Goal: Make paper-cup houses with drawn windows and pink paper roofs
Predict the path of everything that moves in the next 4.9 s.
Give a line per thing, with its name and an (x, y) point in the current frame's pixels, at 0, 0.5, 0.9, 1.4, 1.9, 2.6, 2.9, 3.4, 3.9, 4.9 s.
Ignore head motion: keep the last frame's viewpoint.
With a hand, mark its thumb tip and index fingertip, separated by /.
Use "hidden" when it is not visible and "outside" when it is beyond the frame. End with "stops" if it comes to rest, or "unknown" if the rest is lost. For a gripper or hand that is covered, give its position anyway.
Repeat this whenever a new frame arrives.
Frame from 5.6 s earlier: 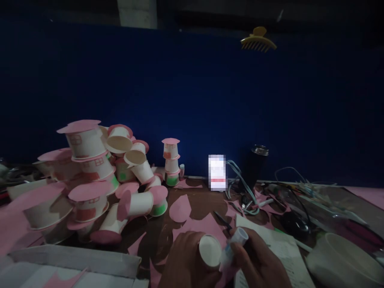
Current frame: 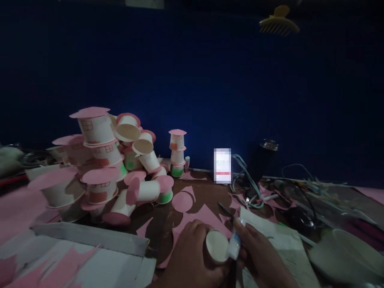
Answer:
white and blue glue tube: (236, 242) (240, 234) (243, 233) (244, 241) (248, 234) (241, 238) (241, 235) (237, 231) (238, 231) (241, 231)
left hand: (224, 264)/(215, 238) (226, 265)/(213, 241) (229, 280)/(211, 237) (226, 278)/(214, 243) (223, 272)/(210, 241) (222, 258)/(216, 240) (221, 261)/(212, 238) (227, 255)/(213, 239) (225, 256)/(212, 240) (228, 250)/(212, 245)
right hand: (231, 219)/(236, 239) (236, 215)/(240, 230) (237, 222)/(241, 233) (242, 230)/(242, 237) (244, 222)/(245, 233) (237, 229)/(233, 224) (241, 229)/(235, 220) (231, 221)/(232, 229) (230, 219)/(231, 223) (234, 230)/(238, 227)

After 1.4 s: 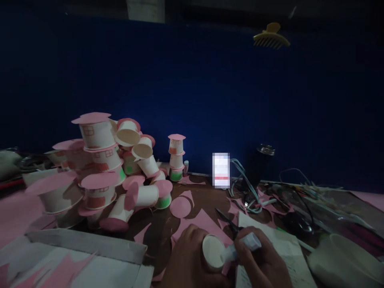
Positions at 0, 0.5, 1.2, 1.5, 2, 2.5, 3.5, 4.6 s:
white and blue glue tube: (242, 246) (246, 239) (239, 243) (239, 241) (236, 237) (237, 237) (239, 236) (235, 239)
left hand: (225, 286)/(213, 249) (222, 279)/(209, 247) (221, 264)/(215, 246) (220, 268)/(211, 244) (226, 261)/(212, 245) (224, 262)/(211, 246) (227, 256)/(211, 251) (221, 258)/(210, 250)
right hand: (240, 235)/(241, 243) (242, 227)/(244, 238) (236, 234)/(232, 229) (239, 234)/(234, 225) (229, 226)/(230, 235) (229, 224)/(230, 228) (232, 235)/(236, 233) (228, 240)/(230, 232)

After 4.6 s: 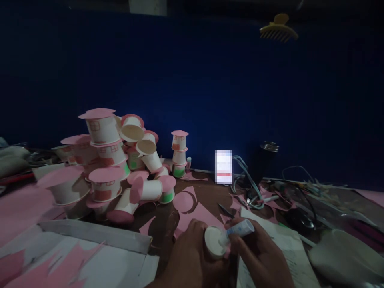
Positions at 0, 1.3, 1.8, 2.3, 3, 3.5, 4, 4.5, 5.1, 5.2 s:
white paper cup: (214, 244) (210, 236) (210, 236) (207, 235) (209, 238) (213, 241) (210, 240) (211, 239) (213, 241) (214, 241)
white and blue glue tube: (238, 231) (238, 240) (240, 241) (244, 234) (241, 237) (245, 238) (245, 230) (242, 229) stops
left hand: (224, 250)/(212, 243) (221, 247)/(206, 235) (221, 248)/(207, 233) (220, 251)/(203, 232) (220, 253)/(209, 232) (222, 253)/(212, 236) (223, 265)/(207, 229) (218, 254)/(212, 235) (225, 258)/(213, 235) (227, 258)/(213, 235)
right hand: (231, 232)/(233, 225) (228, 237)/(234, 233) (232, 240)/(238, 239) (236, 231)/(241, 226) (233, 229)/(238, 233) (237, 226)/(244, 238) (239, 221)/(241, 224) (239, 225)/(238, 222) (234, 223)/(240, 234) (234, 223)/(241, 234)

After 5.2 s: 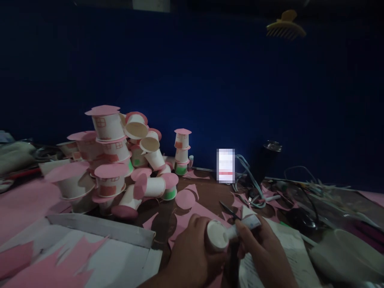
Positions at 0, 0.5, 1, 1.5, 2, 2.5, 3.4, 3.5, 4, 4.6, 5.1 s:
left hand: (229, 254)/(216, 232) (226, 256)/(213, 231) (229, 256)/(214, 233) (227, 261)/(213, 232) (223, 258)/(212, 234) (227, 258)/(211, 233) (219, 247)/(216, 233) (220, 247)/(214, 235) (229, 256)/(208, 234) stops
right hand: (237, 220)/(243, 231) (243, 215)/(246, 223) (237, 218)/(238, 223) (242, 219)/(243, 221) (239, 225)/(242, 223) (243, 222)/(247, 222) (236, 228)/(241, 226) (236, 227)/(242, 228) (236, 221)/(238, 230) (234, 216)/(236, 231) (235, 218)/(236, 226)

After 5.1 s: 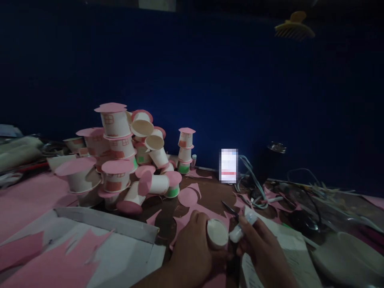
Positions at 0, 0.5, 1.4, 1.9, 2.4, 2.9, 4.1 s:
white and blue glue tube: (243, 226) (243, 226) (244, 226) (244, 226) (246, 228) (252, 232) (248, 230)
left hand: (235, 254)/(212, 231) (231, 258)/(212, 230) (226, 247)/(218, 233) (226, 253)/(218, 231) (219, 242)/(216, 236) (229, 261)/(212, 234) (228, 256)/(215, 233)
right hand: (238, 217)/(240, 225) (237, 217)/(240, 224) (240, 222)/(242, 221) (240, 224)/(242, 222) (239, 225)/(244, 225) (245, 223)/(249, 230) (241, 225)/(244, 228)

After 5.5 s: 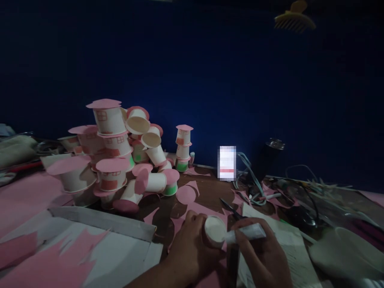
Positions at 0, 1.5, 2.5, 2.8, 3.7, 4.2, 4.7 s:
white and blue glue tube: (245, 234) (244, 229) (247, 226) (244, 230) (249, 228) (245, 223) (244, 218)
right hand: (239, 229)/(242, 228) (238, 223)/(241, 226) (242, 220)/(243, 221) (238, 226)/(240, 227) (245, 221)/(246, 223) (241, 222)/(242, 214) (242, 218)/(239, 204)

